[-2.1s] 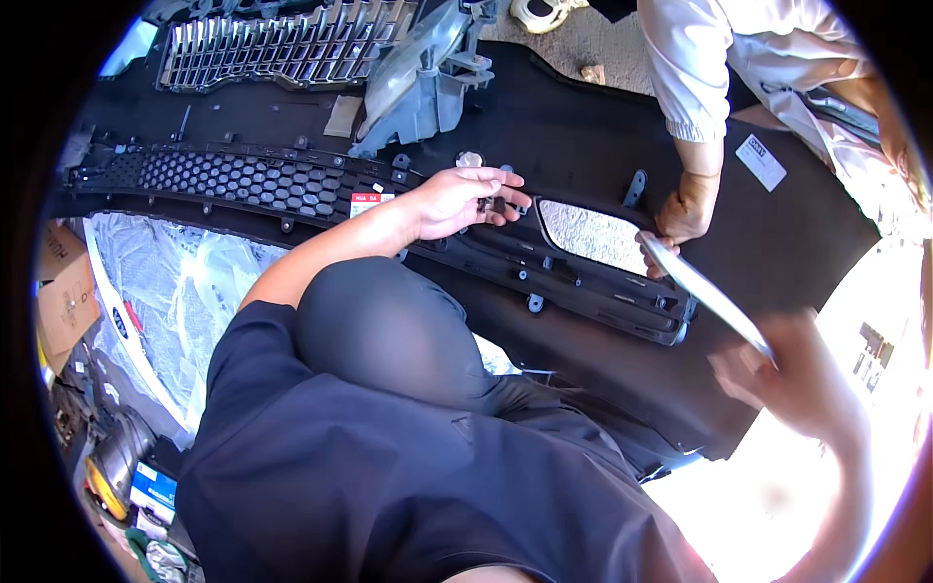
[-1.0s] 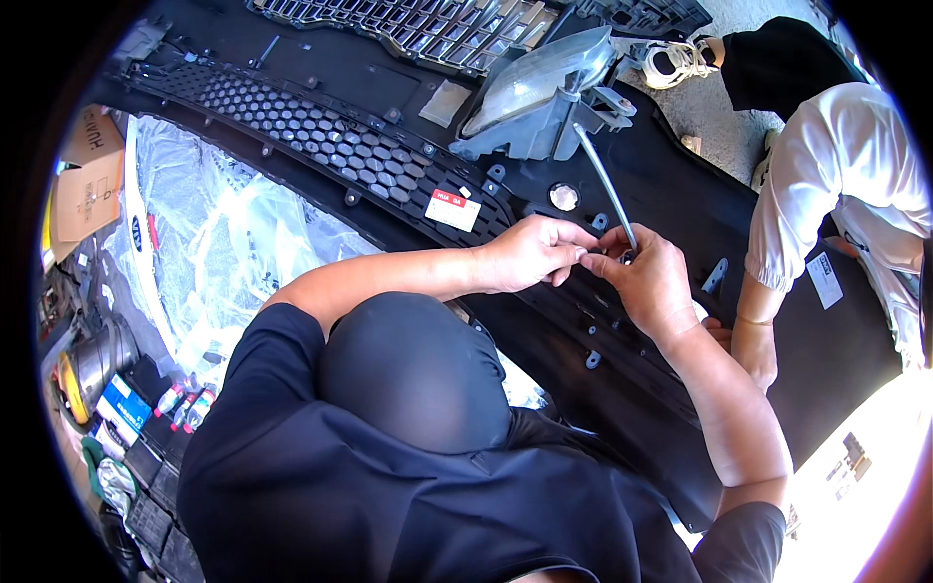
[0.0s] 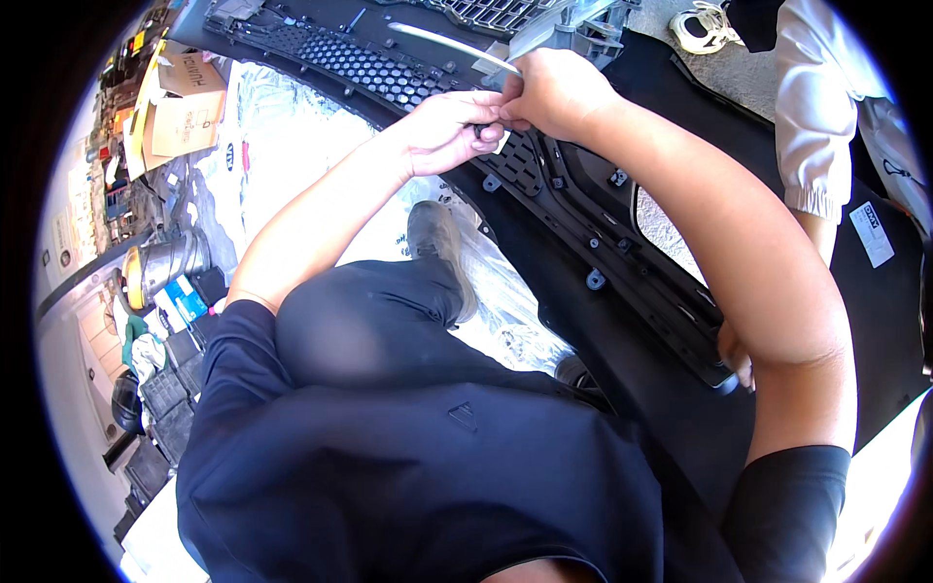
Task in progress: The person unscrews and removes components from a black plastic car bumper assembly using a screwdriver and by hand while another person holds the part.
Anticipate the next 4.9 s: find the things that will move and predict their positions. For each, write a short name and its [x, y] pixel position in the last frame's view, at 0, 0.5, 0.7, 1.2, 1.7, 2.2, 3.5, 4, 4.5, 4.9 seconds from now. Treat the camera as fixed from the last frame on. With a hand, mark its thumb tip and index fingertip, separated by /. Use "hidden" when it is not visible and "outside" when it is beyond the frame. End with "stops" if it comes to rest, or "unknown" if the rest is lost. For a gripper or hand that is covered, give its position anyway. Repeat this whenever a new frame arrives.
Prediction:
red-handled screwdriver: [493, 60] [545, 64] [579, 101] [518, 110] [490, 146] [490, 151] [557, 79] [622, 100] [663, 62] [579, 77]
fog lamp with grey housing: [569, 29] [569, 29] [569, 29] [569, 29] [569, 29] [569, 29] [569, 29] [567, 36] [289, 43] [282, 193]
left hand: [500, 108]/[525, 109] [478, 117]/[505, 116] [412, 163]/[433, 163] [480, 202]/[484, 213] [485, 194]/[488, 208] [476, 189]/[478, 204] [422, 111]/[427, 130] [520, 70]/[518, 96] [277, 123]/[294, 134] [278, 229]/[294, 229]
right hand: [512, 116]/[517, 108] [529, 116]/[537, 109] [554, 143]/[562, 143] [534, 112]/[540, 105] [501, 142]/[498, 131] [501, 142]/[498, 136] [559, 93]/[565, 96] [609, 119]/[613, 120] [617, 83]/[621, 84] [562, 104]/[566, 103]

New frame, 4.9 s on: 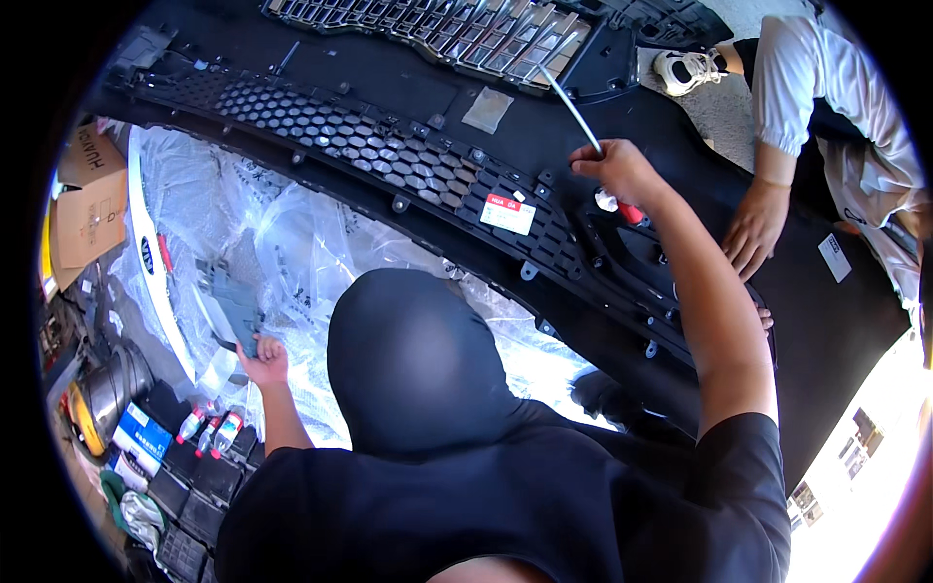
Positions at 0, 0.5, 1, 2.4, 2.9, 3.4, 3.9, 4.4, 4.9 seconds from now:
red-handled screwdriver: [590, 138] [589, 154] [658, 159] [619, 198] [576, 192] [581, 194] [563, 175] [572, 180] [573, 182]
left hand: [234, 341]/[253, 337] [272, 346]/[300, 352] [520, 174]/[514, 161] [534, 205]/[517, 198] [537, 205]/[522, 197] stops
right hand: [576, 170]/[574, 165] [578, 183]/[575, 179] [619, 172]/[609, 172] [581, 192]/[579, 199] [549, 194]/[548, 194] [548, 191]/[553, 194] [544, 190]/[548, 193] [547, 192]/[554, 201] [552, 188]/[558, 199]

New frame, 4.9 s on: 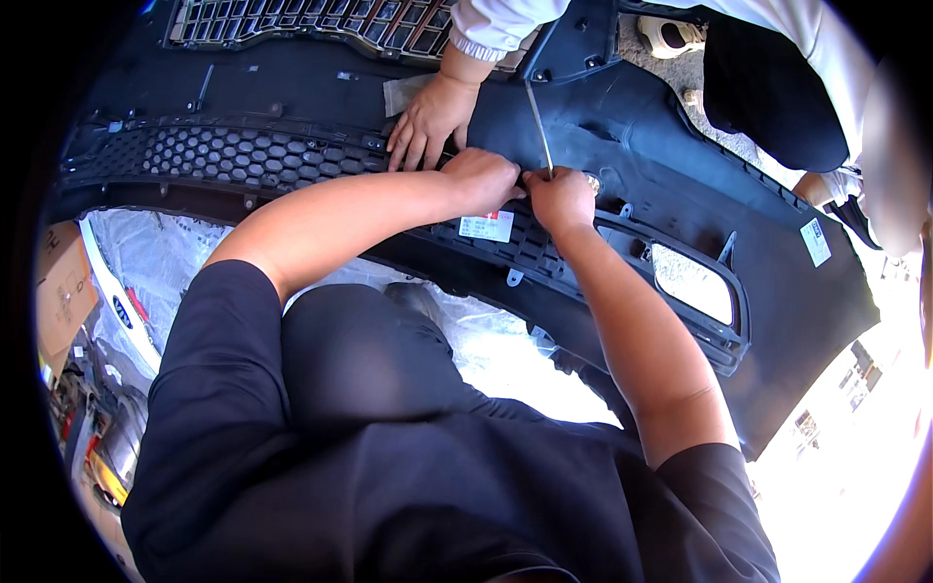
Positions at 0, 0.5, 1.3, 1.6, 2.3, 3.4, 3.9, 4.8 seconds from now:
red-handled screwdriver: [550, 163] [554, 169] [607, 283] [612, 220] [586, 197] [532, 202] [543, 190] [547, 180]
right hand: [528, 174]/[535, 180] [528, 173]/[536, 180] [648, 314]/[633, 268] [658, 245]/[641, 221] [634, 222]/[618, 200] [556, 223]/[554, 196] [571, 223]/[578, 180] [558, 201]/[575, 168]

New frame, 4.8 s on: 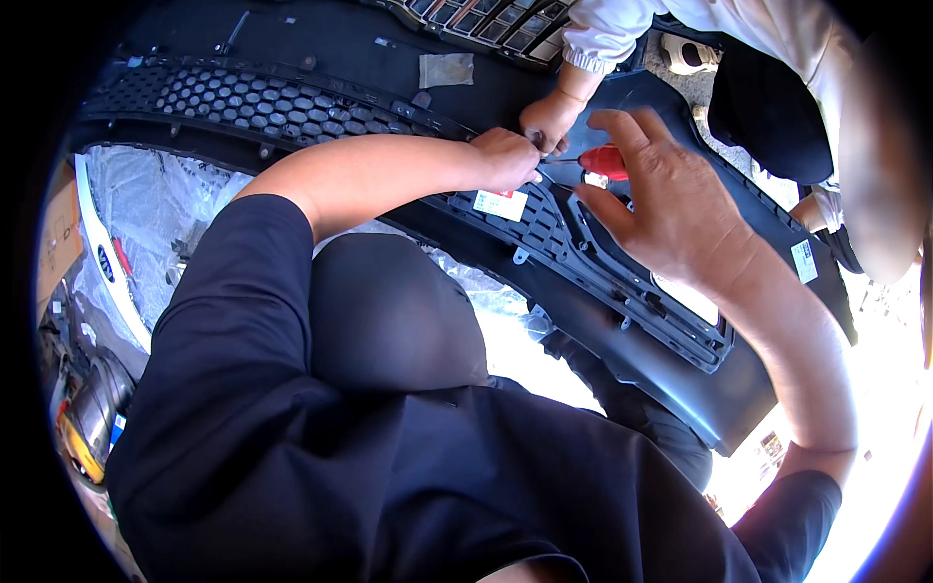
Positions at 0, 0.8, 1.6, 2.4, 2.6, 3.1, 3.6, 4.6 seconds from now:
right hand: [588, 181]/[606, 154] [594, 190]/[606, 171] [624, 169]/[615, 152] [612, 179]/[619, 170] [610, 189]/[617, 167] [625, 199]/[610, 172] [618, 212]/[607, 192] [616, 192]/[604, 175]

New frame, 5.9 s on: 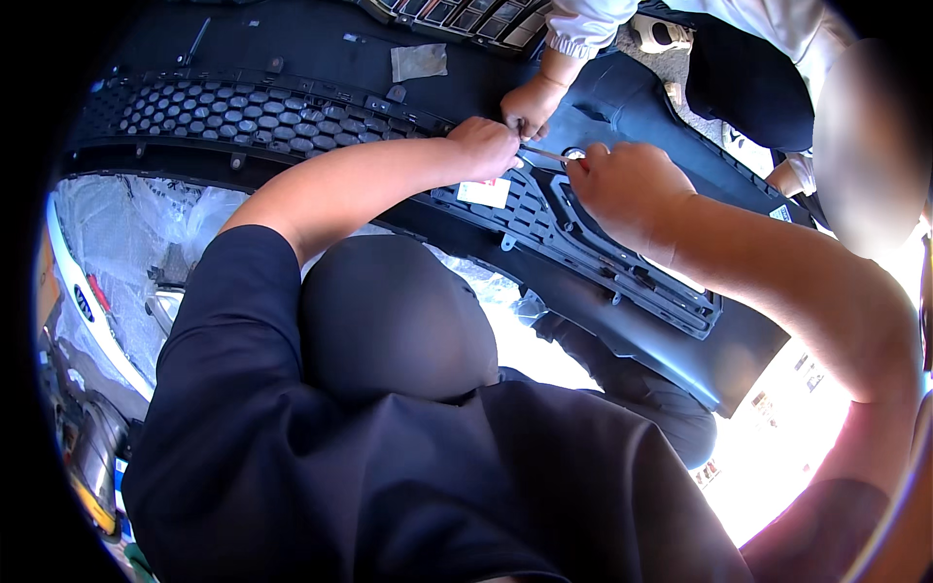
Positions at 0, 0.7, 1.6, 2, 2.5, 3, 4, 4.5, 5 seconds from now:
red-handled screwdriver: [566, 159] [600, 155] [481, 185] [459, 221] [507, 181] [510, 184] [529, 195] [530, 217] [574, 222]
left hand: [516, 168]/[497, 155] [506, 149]/[490, 148] [474, 196]/[496, 198] [475, 226]/[488, 226] [476, 233]/[490, 226] [490, 233]/[503, 220] [493, 252]/[488, 230] [472, 245]/[474, 235] [474, 262]/[449, 254]
right hand: [603, 193]/[598, 183] [634, 205]/[628, 178] [486, 223]/[495, 207] [470, 242]/[484, 226] [491, 225]/[500, 222] [487, 223]/[487, 226] [513, 237]/[515, 234] [527, 260]/[528, 256] [567, 263]/[567, 263]

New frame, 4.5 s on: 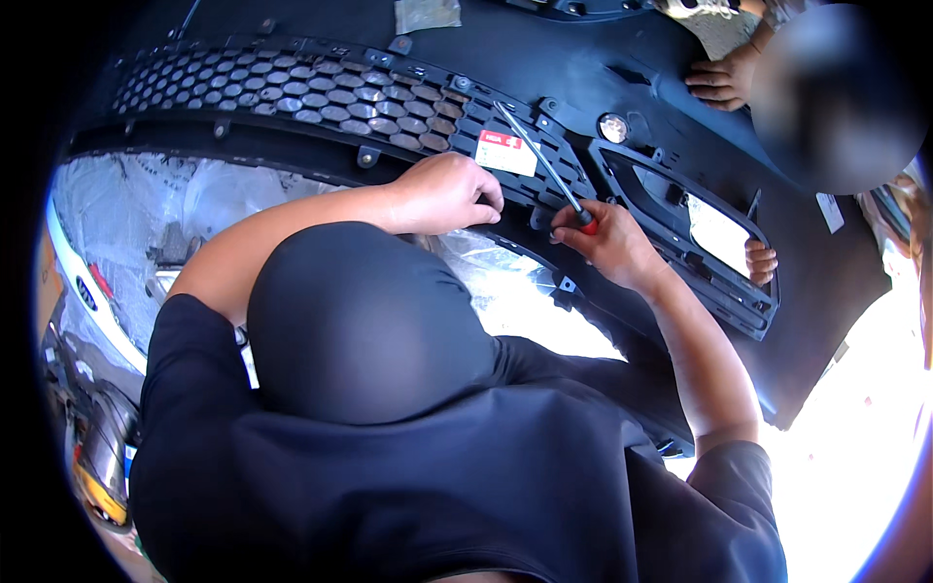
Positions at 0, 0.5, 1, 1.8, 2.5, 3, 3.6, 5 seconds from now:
red-handled screwdriver: [561, 184] [614, 190] [591, 124] [579, 161] [552, 115] [499, 187] [489, 199] [469, 174]
black car bumper with honeycomb grille: [542, 125] [542, 125] [542, 125] [550, 147] [542, 146] [553, 153] [548, 152] [541, 132]
left hand: [492, 215]/[494, 203] [494, 231]/[463, 220] [446, 279]/[423, 283] [466, 251]/[529, 163] [449, 259]/[468, 171] [494, 219]/[530, 171] [496, 208]/[521, 169] [475, 192]/[486, 167]
right hand: [558, 234]/[560, 230] [607, 239]/[606, 240] [596, 169]/[589, 166] [575, 185]/[569, 178] [569, 140]/[567, 114] [529, 205]/[525, 188] [520, 199]/[515, 186] [507, 172]/[501, 163]

